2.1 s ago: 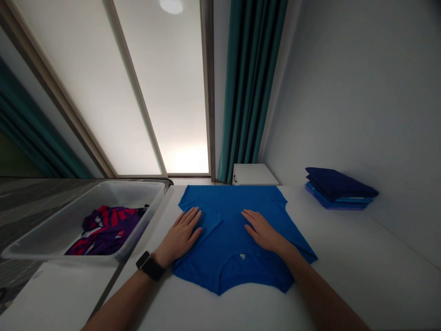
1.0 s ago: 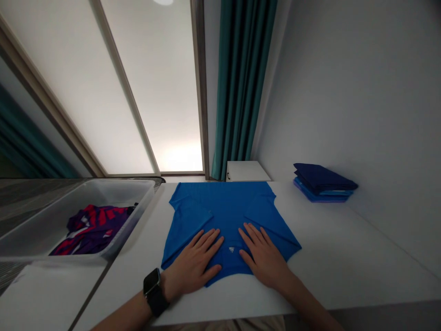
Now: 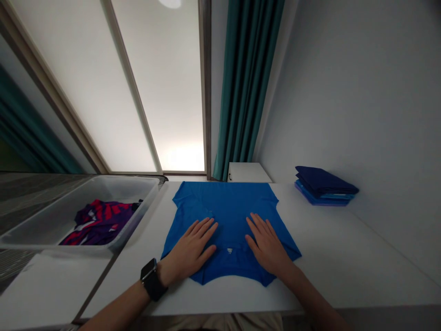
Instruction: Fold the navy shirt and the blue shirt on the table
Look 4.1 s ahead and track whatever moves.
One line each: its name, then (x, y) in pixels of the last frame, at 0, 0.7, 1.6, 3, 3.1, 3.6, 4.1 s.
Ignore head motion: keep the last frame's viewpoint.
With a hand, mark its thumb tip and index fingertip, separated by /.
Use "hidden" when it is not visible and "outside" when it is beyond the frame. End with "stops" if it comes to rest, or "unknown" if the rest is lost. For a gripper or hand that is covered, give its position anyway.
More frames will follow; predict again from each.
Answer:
left hand: (214, 249)/(221, 225) (212, 253)/(216, 228) (202, 214)/(203, 200) (196, 210)/(193, 199) unknown
right hand: (245, 238)/(245, 220) (244, 247)/(246, 227) (249, 213)/(252, 202) (258, 211)/(260, 201) (258, 210)/(260, 200) (257, 209)/(259, 199) (255, 204)/(256, 197)

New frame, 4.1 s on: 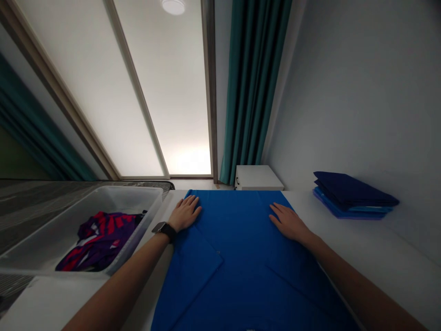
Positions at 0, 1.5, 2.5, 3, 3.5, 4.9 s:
blue T-shirt: (242, 256) (242, 256) (242, 256) (242, 256) (242, 256) (243, 238)
left hand: (201, 208)/(200, 199) (191, 195)/(192, 191) (190, 196)/(190, 190) (190, 195)/(189, 190) (186, 190)/(187, 189) (193, 181)/(192, 186)
right hand: (269, 216)/(270, 206) (259, 205)/(260, 196) (270, 197)/(273, 190) (278, 197)/(276, 191) stops

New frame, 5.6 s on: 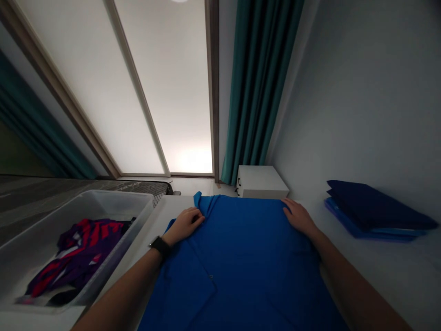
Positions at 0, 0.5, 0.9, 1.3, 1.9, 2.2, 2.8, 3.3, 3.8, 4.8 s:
left hand: (206, 217)/(202, 223) (207, 216)/(202, 223) (207, 216)/(202, 223) (207, 216)/(202, 223) (206, 217)/(202, 222) (206, 218)/(202, 223) (201, 192)/(202, 193) (206, 195)/(199, 197) (202, 189)/(200, 189) (196, 191)/(197, 192)
right hand: (285, 207)/(281, 200) (290, 200)/(282, 198) (287, 199)/(284, 201) (289, 208)/(287, 210) (272, 217)/(268, 221) (261, 217)/(256, 206) stops

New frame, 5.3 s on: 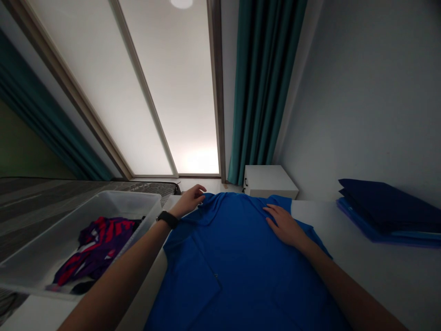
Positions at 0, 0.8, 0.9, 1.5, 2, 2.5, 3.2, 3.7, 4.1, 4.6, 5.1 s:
left hand: (206, 197)/(206, 193) (206, 198)/(201, 202) (206, 198)/(201, 204) (207, 197)/(206, 205) (206, 195)/(206, 195) (210, 198)/(212, 199) (214, 205)/(211, 205) stops
right hand: (267, 218)/(263, 209) (267, 217)/(263, 209) (267, 217)/(263, 209) (267, 217)/(263, 209) (267, 217)/(263, 209) (267, 217)/(263, 208) (267, 217)/(263, 208) (272, 211)/(267, 203) (296, 199)/(288, 195) (284, 201)/(284, 202) (275, 225)/(268, 216)

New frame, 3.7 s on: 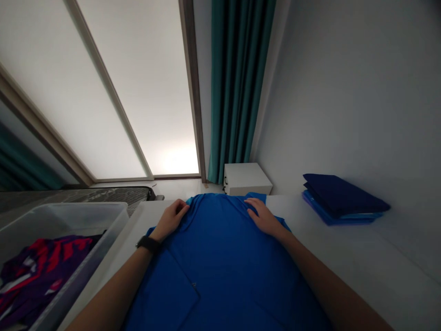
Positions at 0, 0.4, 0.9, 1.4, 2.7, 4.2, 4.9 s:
blue T-shirt: (223, 259) (221, 259) (221, 258) (221, 260) (222, 261) (224, 258) (222, 245)
left hand: (190, 206)/(186, 210) (191, 206)/(187, 210) (191, 207)/(187, 210) (192, 207)/(188, 210) (192, 210)/(189, 212) (165, 178)/(161, 180) (162, 155)/(161, 154)
right hand: (249, 209)/(244, 202) (270, 195)/(263, 192) (259, 198)/(259, 199) (252, 223)/(245, 215) (261, 212)/(259, 212) (279, 183)/(282, 183) (278, 160)/(279, 157)

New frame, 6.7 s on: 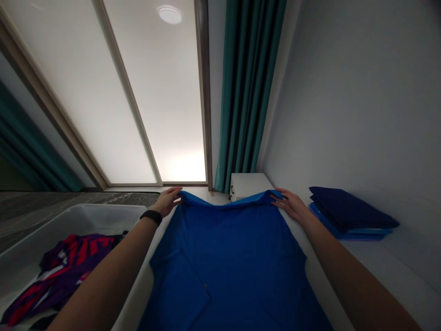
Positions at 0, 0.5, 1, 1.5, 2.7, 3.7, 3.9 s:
blue T-shirt: (232, 263) (230, 251) (231, 252) (231, 252) (233, 270) stops
left hand: (182, 190)/(181, 189) (181, 181)/(180, 178) (179, 185)/(177, 176) (180, 182)/(177, 175) (169, 220)/(168, 220) (163, 224)/(163, 221) (165, 228)/(166, 227)
right hand: (280, 196)/(277, 190) (276, 185)/(273, 178) (277, 182)/(276, 180) (275, 180)/(274, 180) (290, 215)/(288, 221) (292, 223)/(287, 218) (290, 229)/(285, 224)

